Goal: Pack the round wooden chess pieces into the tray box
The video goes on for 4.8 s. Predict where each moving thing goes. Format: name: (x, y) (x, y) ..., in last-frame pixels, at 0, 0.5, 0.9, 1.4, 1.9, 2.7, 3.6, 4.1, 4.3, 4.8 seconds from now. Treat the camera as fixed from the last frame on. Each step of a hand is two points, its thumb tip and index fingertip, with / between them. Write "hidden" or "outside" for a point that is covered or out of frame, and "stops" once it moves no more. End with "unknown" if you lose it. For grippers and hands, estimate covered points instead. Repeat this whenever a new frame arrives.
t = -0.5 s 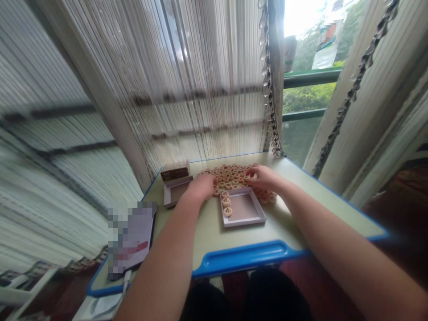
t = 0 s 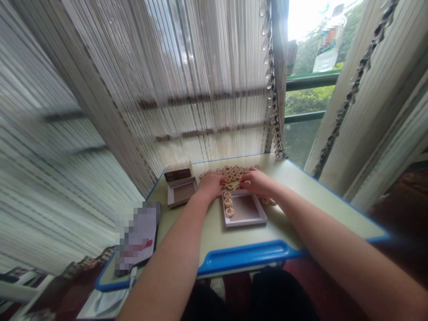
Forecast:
shallow square tray box: (243, 209) (243, 209) (243, 209) (242, 211) (244, 210) (240, 199) (239, 203) stops
round wooden chess piece: hidden hidden (242, 186) (244, 192) (242, 203) (239, 193) (238, 194) (229, 200) stops
right hand: (240, 184)/(240, 187) (240, 184)/(239, 184) (241, 187)/(242, 184) (247, 195)/(242, 195) (246, 196)/(241, 200) (241, 183)/(236, 184) (237, 198)/(236, 197) (227, 207)/(226, 202) (227, 207)/(227, 205) (231, 207)/(227, 206)

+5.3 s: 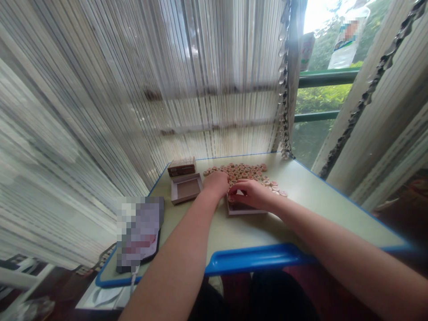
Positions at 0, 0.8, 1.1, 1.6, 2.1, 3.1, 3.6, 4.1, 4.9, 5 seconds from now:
shallow square tray box: (246, 203) (246, 203) (246, 203) (246, 203) (246, 203) (246, 203) (246, 199) (249, 205) (253, 209) (252, 205)
round wooden chess piece: (233, 197) (232, 200) (232, 200) (232, 200) (233, 200) (238, 205) stops
right hand: (233, 197)/(229, 196) (243, 206)/(241, 202) (244, 207)/(240, 205) (243, 204)/(241, 200) (241, 202)/(235, 198) (247, 191)/(239, 187) (251, 185)/(242, 181) (252, 188)/(244, 187) (253, 190)/(250, 191) (252, 190)/(250, 191)

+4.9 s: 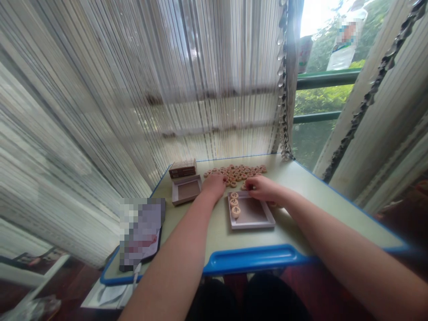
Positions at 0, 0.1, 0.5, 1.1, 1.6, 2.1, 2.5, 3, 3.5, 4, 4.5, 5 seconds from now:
round wooden chess piece: hidden hidden (224, 180) (235, 178) (239, 180) (246, 190) (246, 196) (247, 208) (242, 213) (237, 214) stops
left hand: (226, 182)/(225, 182) (228, 182)/(225, 182) (228, 182)/(223, 181) (240, 178)/(234, 178) (242, 182)/(236, 178) (231, 182)/(233, 183) (226, 181)/(225, 183) stops
right hand: (251, 192)/(249, 193) (251, 192)/(249, 193) (250, 190)/(248, 191) (243, 183)/(240, 178) (242, 178)/(239, 176) (250, 193)/(244, 191) (247, 197)/(245, 195) (254, 206)/(247, 204) (250, 212)/(245, 211) (244, 214)/(243, 210) (241, 206)/(240, 204) (241, 202)/(240, 202)

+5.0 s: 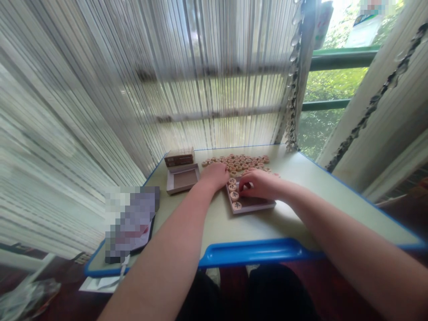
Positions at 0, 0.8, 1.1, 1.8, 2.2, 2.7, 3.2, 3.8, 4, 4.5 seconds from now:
left hand: (226, 171)/(225, 174) (215, 177)/(219, 174) (220, 177)/(220, 175) (222, 175)/(221, 170) (224, 174)/(221, 167) (225, 175)/(235, 174) (225, 173)/(226, 173) (226, 175)/(223, 175) (220, 173)/(222, 173) (228, 173)/(226, 172)
right hand: (241, 193)/(240, 192) (246, 177)/(241, 179) (247, 176)/(241, 178) (247, 177)/(243, 178) (243, 179)/(237, 172) (246, 176)/(239, 178) stops

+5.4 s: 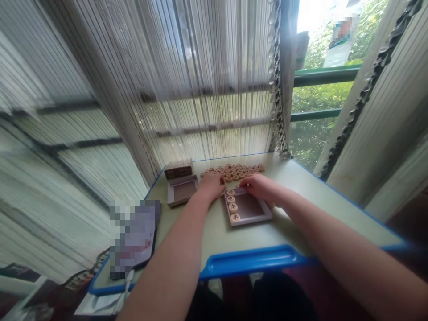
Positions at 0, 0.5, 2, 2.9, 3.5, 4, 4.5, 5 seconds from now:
round wooden chess piece: hidden hidden (246, 199) (247, 182) (232, 210) (235, 214) (235, 213) (233, 210)
left hand: (225, 186)/(222, 183) (227, 183)/(224, 177) (230, 175)/(228, 178) (225, 175)/(224, 180) (222, 174)/(221, 178) (224, 175)/(222, 179) stops
right hand: (245, 187)/(239, 189) (245, 186)/(239, 187) (254, 202)/(243, 199) (245, 180)/(246, 178) (238, 211)/(230, 209) (238, 206)/(232, 203) (237, 209)/(231, 205) (237, 210)/(230, 205)

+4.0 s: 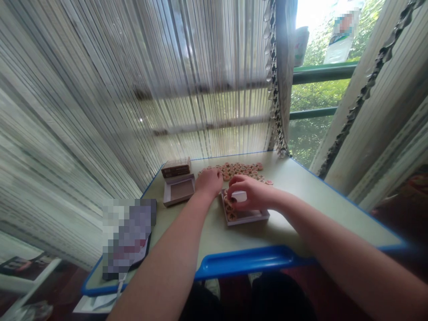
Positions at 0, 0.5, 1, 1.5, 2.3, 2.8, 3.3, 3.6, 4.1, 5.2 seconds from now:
left hand: (222, 173)/(220, 178) (221, 173)/(220, 177) (223, 174)/(221, 179) (217, 179)/(214, 179) (219, 183)/(222, 181) (213, 182)/(219, 175) (214, 183)/(217, 179) (216, 180)/(218, 179) (210, 173)/(212, 166) (221, 185)/(222, 187)
right hand: (234, 205)/(229, 202) (234, 208)/(228, 205) (233, 209)/(226, 204) (249, 175)/(245, 174) (249, 185)/(244, 186) (255, 175)/(252, 175) (255, 179)/(255, 180) (257, 169)/(258, 171) (263, 180)/(261, 175) (260, 184)/(256, 180)

